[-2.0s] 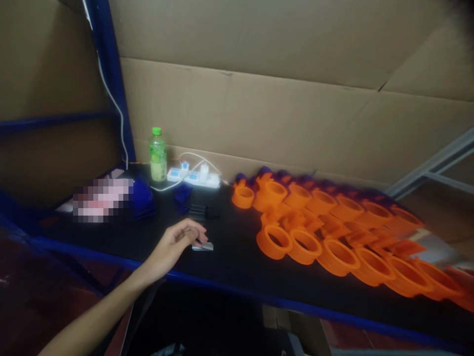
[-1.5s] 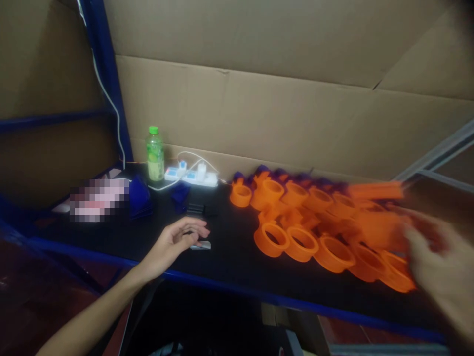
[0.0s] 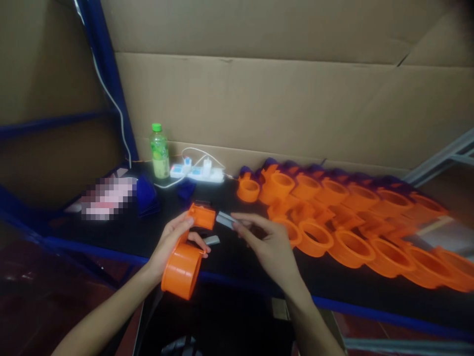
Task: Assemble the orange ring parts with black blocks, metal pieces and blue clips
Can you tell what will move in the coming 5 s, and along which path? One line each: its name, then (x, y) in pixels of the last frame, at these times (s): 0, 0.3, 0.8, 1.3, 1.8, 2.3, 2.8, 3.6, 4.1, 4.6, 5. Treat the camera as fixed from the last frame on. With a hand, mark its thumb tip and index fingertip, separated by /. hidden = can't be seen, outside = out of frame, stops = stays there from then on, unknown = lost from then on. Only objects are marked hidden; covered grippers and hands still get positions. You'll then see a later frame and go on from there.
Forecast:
orange ring frame: (187, 255) (186, 259) (185, 259) (187, 264) (187, 274) (180, 253) (181, 251) (187, 260) (185, 260) stops
metal blade strip: (226, 221) (228, 220) (227, 219) (227, 224) (221, 228) (199, 205) (192, 203) (189, 211) (187, 209) stops
black block: hidden hidden hidden hidden hidden hidden (218, 213) (192, 216) (188, 215) stops
left hand: (195, 217)/(203, 218) (197, 220)/(206, 217) (194, 218)/(204, 219) (200, 224)/(211, 220) (203, 232)/(217, 225) (189, 213)/(202, 222) (186, 211)/(196, 215) (191, 217)/(197, 222) (186, 212)/(198, 226) (180, 210)/(198, 226) (182, 209)/(195, 220)
right hand: (236, 223)/(231, 217) (237, 223)/(233, 216) (234, 227)/(228, 220) (239, 232)/(232, 226) (223, 240)/(219, 222) (221, 203)/(215, 198) (231, 214)/(226, 209) (201, 215)/(192, 211) (192, 212)/(185, 211) (196, 191)/(184, 191) (188, 194)/(184, 193)

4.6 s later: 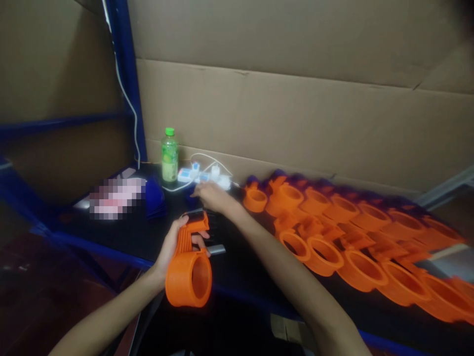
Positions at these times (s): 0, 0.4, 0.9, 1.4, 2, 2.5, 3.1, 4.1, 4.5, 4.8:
orange ring frame: (189, 263) (191, 263) (192, 265) (191, 265) (198, 254) (195, 259) (193, 265) (188, 271) (206, 266) (191, 257)
metal blade strip: (194, 213) (196, 212) (198, 213) (197, 214) (185, 209) hidden hidden hidden hidden hidden
small blue clip: hidden hidden hidden (189, 194) (208, 205) (203, 214) (200, 219) (194, 219) (197, 217) (176, 213)
left hand: (188, 215)/(205, 233) (191, 214)/(203, 226) (194, 215)/(201, 226) (194, 216)/(202, 227) (187, 213)/(194, 214) (189, 215)/(194, 216) (192, 216)/(198, 222) (191, 216)/(203, 229) (188, 217)/(197, 211) (180, 212)/(190, 209)
right hand: (202, 196)/(191, 195) (194, 198)/(190, 197) (193, 200)/(183, 196) (191, 196)/(188, 195) (215, 206)/(213, 206) (204, 223)/(203, 214) (207, 233)/(204, 212) (205, 241)/(196, 211) (202, 221)/(189, 207) (179, 210)/(169, 194)

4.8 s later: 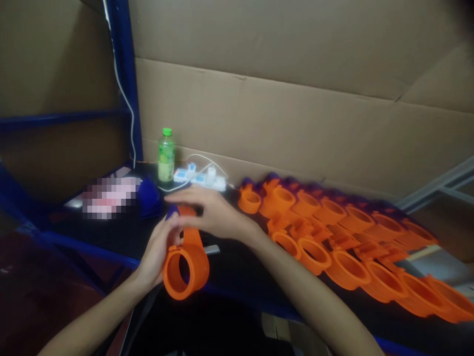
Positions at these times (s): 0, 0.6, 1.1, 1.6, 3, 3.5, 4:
orange ring frame: (187, 257) (184, 253) (187, 259) (190, 245) (198, 247) (199, 249) (193, 250)
small blue clip: (173, 213) (170, 214) (171, 218) (167, 211) (170, 217) (173, 218) (172, 238)
large blue cover clip: hidden (148, 187) (147, 186) (184, 197) (201, 220) (201, 223) (204, 243)
left hand: (177, 212)/(186, 209) (170, 208)/(182, 199) (172, 211)/(189, 201) (169, 207)/(186, 203) (178, 214)/(178, 203) (180, 215)/(178, 203) (190, 244)/(182, 204)
right hand: (175, 210)/(166, 194) (147, 186)/(151, 172) (152, 187)/(151, 174) (188, 189)/(182, 183) (198, 229)/(203, 220) (198, 230)/(202, 222) (203, 229)/(202, 219)

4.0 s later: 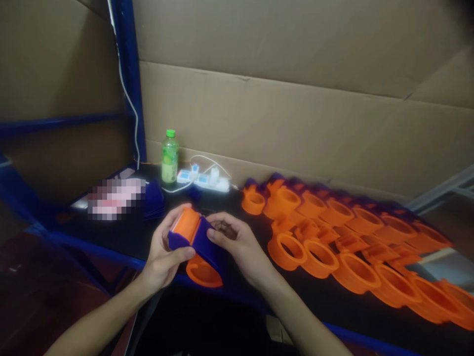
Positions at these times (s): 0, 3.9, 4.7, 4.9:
orange ring frame: (198, 252) hidden outside outside
large blue cover clip: (208, 245) hidden outside outside
left hand: (195, 246)/(186, 206) (195, 225)/(197, 222) (197, 226)/(200, 225) (203, 232)/(209, 225)

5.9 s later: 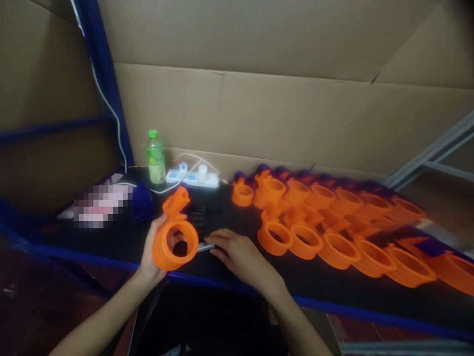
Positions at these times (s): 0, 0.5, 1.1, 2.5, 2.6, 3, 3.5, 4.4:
orange ring frame: (176, 231) (176, 234) (177, 235) (188, 265) (188, 265) (189, 274) (190, 280) (187, 267)
metal blade strip: (206, 246) (210, 246) (213, 245) (226, 226) (226, 227) (230, 237) (228, 241) (202, 215)
left hand: (166, 214)/(179, 215) (168, 214)/(181, 214) (170, 215)/(181, 214) (194, 227)/(202, 228) (195, 228)/(203, 227) (201, 237)/(207, 224) (205, 245)/(210, 231) (194, 225)/(200, 225)
right hand: (215, 247)/(204, 241) (222, 244)/(217, 244) (225, 241)/(223, 243) (230, 226)/(231, 229) (231, 227)/(232, 230) (235, 236)/(239, 243) (232, 241)/(235, 247) (226, 212)/(213, 205)

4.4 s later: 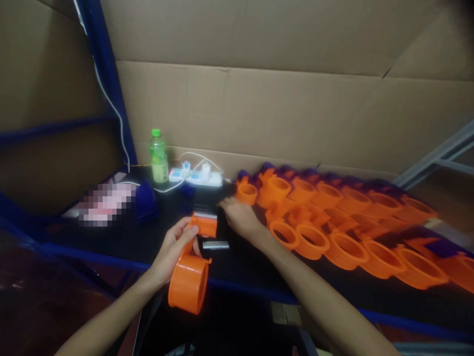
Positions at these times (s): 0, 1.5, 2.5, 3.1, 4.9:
orange ring frame: (191, 267) (183, 264) (189, 259) (192, 260) (184, 275)
metal blade strip: (205, 215) (186, 210) (178, 211) (173, 214) hidden
small blue clip: hidden (187, 191) (193, 210) (196, 215) (187, 219)
left hand: (198, 225)/(203, 224) (181, 213)/(193, 226) (178, 214)/(188, 217) (181, 214)/(183, 214) (182, 217)/(187, 225)
right hand: (229, 211)/(215, 204) (188, 196)/(192, 190) (200, 212)/(197, 211) (203, 214)/(196, 215) (199, 235)/(186, 216)

